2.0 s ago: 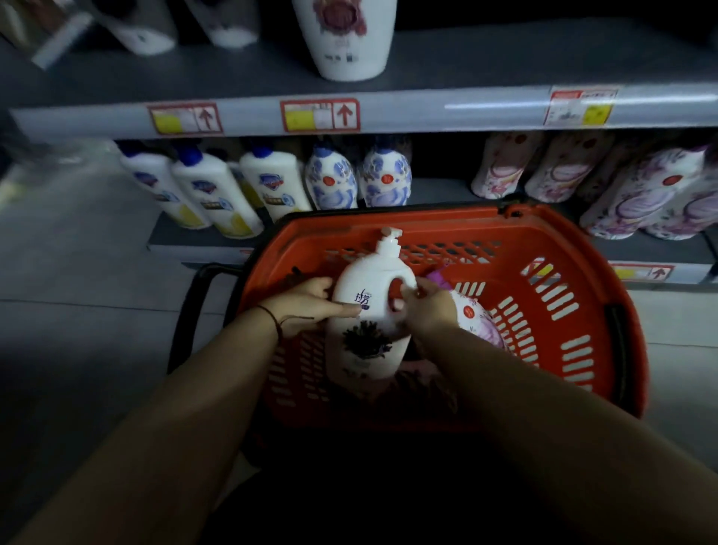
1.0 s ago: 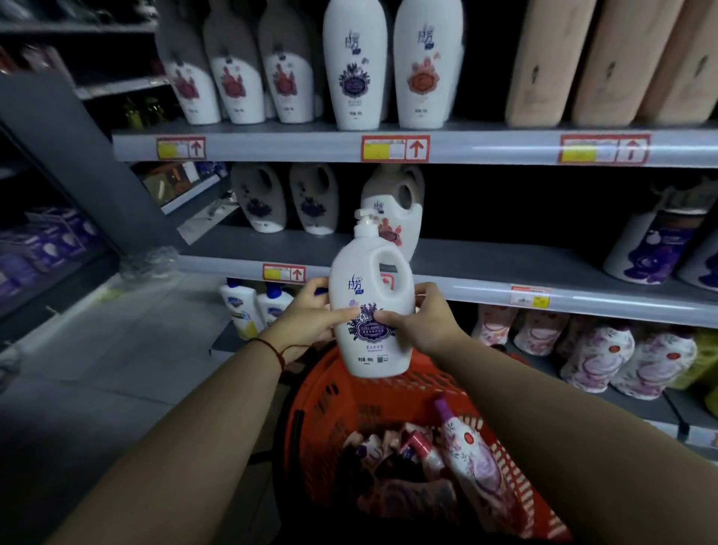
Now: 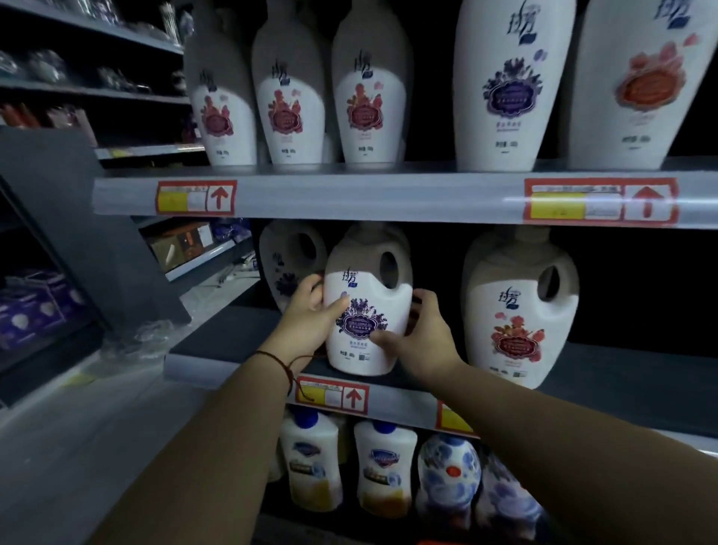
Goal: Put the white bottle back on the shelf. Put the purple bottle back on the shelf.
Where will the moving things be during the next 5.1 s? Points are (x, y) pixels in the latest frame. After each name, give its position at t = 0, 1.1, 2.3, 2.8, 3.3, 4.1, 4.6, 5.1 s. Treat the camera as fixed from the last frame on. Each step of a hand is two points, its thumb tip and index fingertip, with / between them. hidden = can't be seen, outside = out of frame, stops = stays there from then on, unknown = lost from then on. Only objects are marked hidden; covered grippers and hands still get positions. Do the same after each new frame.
white jug bottle with purple flower label: (367, 306) (354, 322) stops
left hand: (346, 298)/(332, 277) (529, 537)/(499, 482) outside outside outside outside outside outside
right hand: (372, 332)/(406, 292) outside/(566, 504) outside outside outside outside outside outside

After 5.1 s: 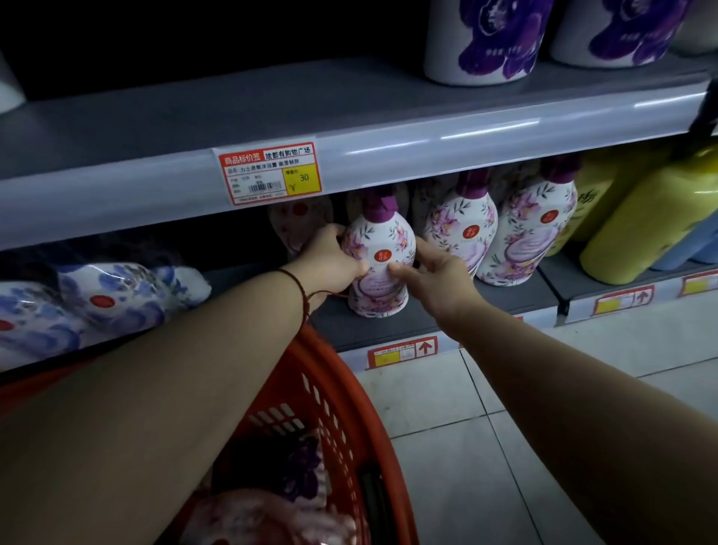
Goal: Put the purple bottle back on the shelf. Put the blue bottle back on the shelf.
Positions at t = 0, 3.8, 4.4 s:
left hand: (369, 270)/(353, 239) outside outside
right hand: (391, 269)/(391, 243) outside outside

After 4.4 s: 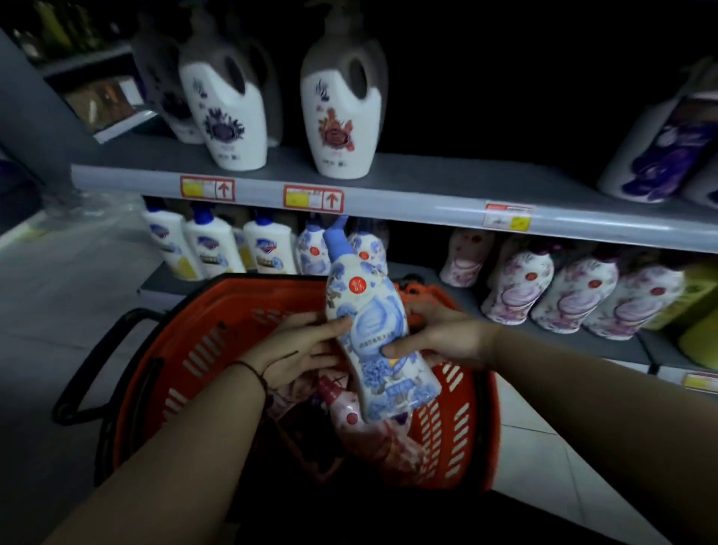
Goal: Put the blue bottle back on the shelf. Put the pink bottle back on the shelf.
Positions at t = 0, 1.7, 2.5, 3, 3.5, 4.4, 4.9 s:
floral bottle with blue pump: (376, 331) (440, 272) (415, 260) stops
floral bottle with pink pump: (372, 433) (372, 433) (372, 433) (372, 433) (372, 433) (354, 406) (331, 344)
left hand: (352, 321)/(356, 317) (423, 256)/(431, 260) (410, 259)/(397, 264) (366, 293)/(357, 286) (337, 398)/(331, 391) (346, 388)/(328, 385) (320, 331)/(318, 322)
right hand: (382, 358)/(377, 327) (430, 293)/(447, 278) (422, 280)/(440, 267) (400, 283)/(401, 267) (369, 391)/(362, 373) (343, 389)/(347, 382) (330, 303)/(329, 310)

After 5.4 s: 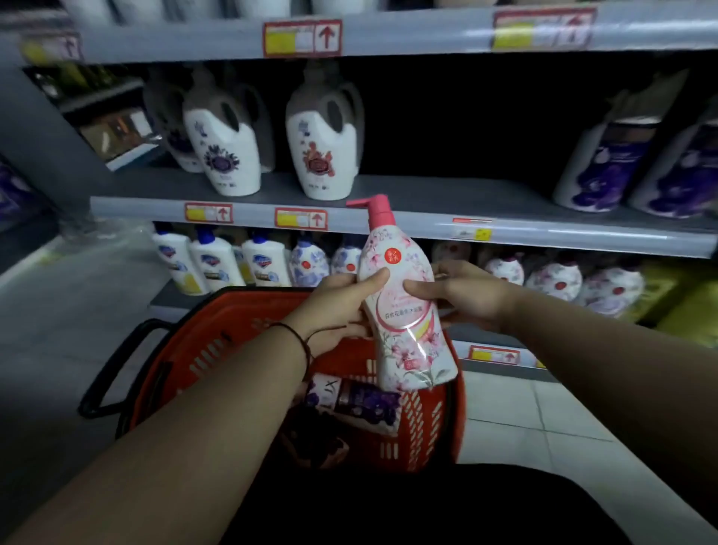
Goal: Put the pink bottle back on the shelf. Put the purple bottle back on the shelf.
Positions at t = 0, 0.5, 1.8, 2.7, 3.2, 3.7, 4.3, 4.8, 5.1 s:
floral bottle with pink pump: (403, 306) (502, 357) (446, 281) stops
purple LUX pump bottle: (357, 402) (357, 402) (357, 402) (357, 402) (342, 395) (347, 403) (312, 320) (497, 227) (532, 160)
left hand: (391, 271)/(392, 282) (498, 330)/(492, 334) (454, 276)/(439, 273) (310, 389)/(303, 389) (329, 401)/(335, 402) (329, 411)/(335, 410) (306, 321)/(298, 313) (476, 230)/(477, 228) (513, 158)/(509, 162)
right hand: (402, 287)/(406, 281) (509, 329)/(503, 334) (456, 288)/(466, 272) (347, 373)/(342, 364) (338, 403)/(348, 371) (351, 418)/(351, 383) (314, 340)/(316, 314) (468, 240)/(491, 225) (511, 181)/(533, 168)

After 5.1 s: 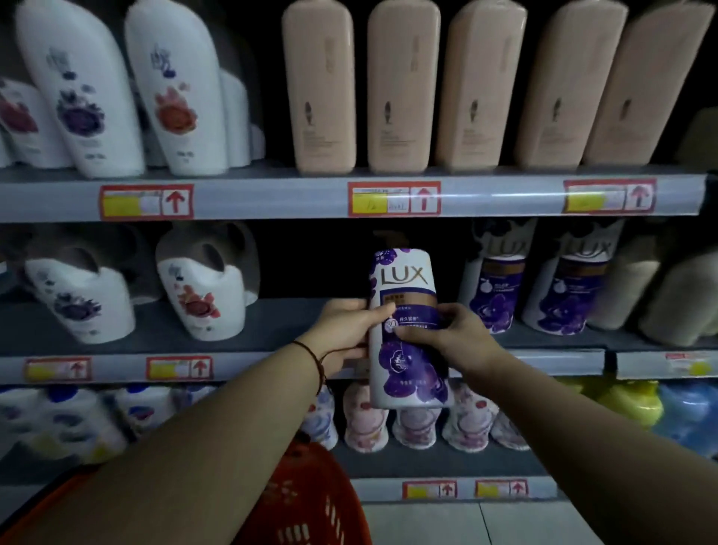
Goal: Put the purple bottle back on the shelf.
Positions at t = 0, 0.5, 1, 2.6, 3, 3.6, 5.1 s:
purple LUX pump bottle: (407, 326) (415, 278) (415, 273) hidden hidden (423, 276) (423, 276)
purple LUX pump bottle: hidden hidden hidden hidden hidden outside (343, 277)
left hand: (396, 308)/(396, 307) (408, 272)/(400, 259) (402, 305)/(388, 265) unknown
right hand: (396, 336)/(420, 312) (408, 285)/(432, 265) (409, 300)/(440, 266) unknown

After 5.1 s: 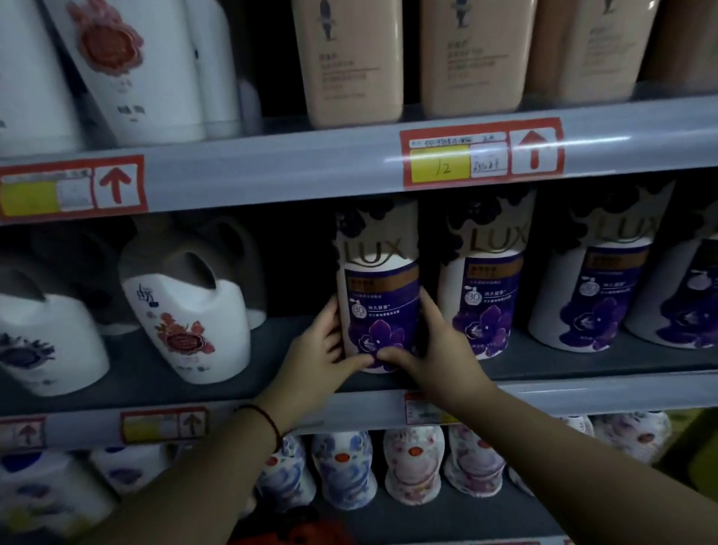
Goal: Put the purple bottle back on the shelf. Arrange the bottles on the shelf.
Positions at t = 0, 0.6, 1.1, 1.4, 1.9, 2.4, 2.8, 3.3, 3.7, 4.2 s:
purple LUX pump bottle: (485, 275) (482, 272) (476, 273) (478, 273) (480, 270) (482, 291) stops
beige pump bottle: (350, 58) (350, 58) (350, 58) (350, 58) (350, 58) (350, 58) (350, 58) (345, 48) outside outside
beige pump bottle: (476, 56) (476, 56) (476, 56) (476, 56) (476, 56) (476, 56) (476, 56) (452, 52) (450, 56) (440, 61)
beige pump bottle: (595, 51) (595, 51) (595, 51) (595, 51) (595, 51) (595, 51) (595, 51) (595, 51) (595, 51) outside
left hand: (371, 353)/(351, 288) (375, 350)/(349, 290) (384, 355)/(366, 303) (386, 355)/(366, 302) (380, 353)/(363, 301) (388, 349)/(352, 289) (421, 141)/(390, 91) (396, 80)/outside (460, 47)/outside (535, 64)/outside
right hand: (374, 349)/(402, 280) (443, 336)/(467, 316) (448, 345)/(508, 294) (447, 344)/(509, 296) (449, 343)/(506, 292) (485, 347)/(505, 298) (497, 197)/(500, 115) (429, 56)/outside (478, 15)/outside (565, 36)/outside

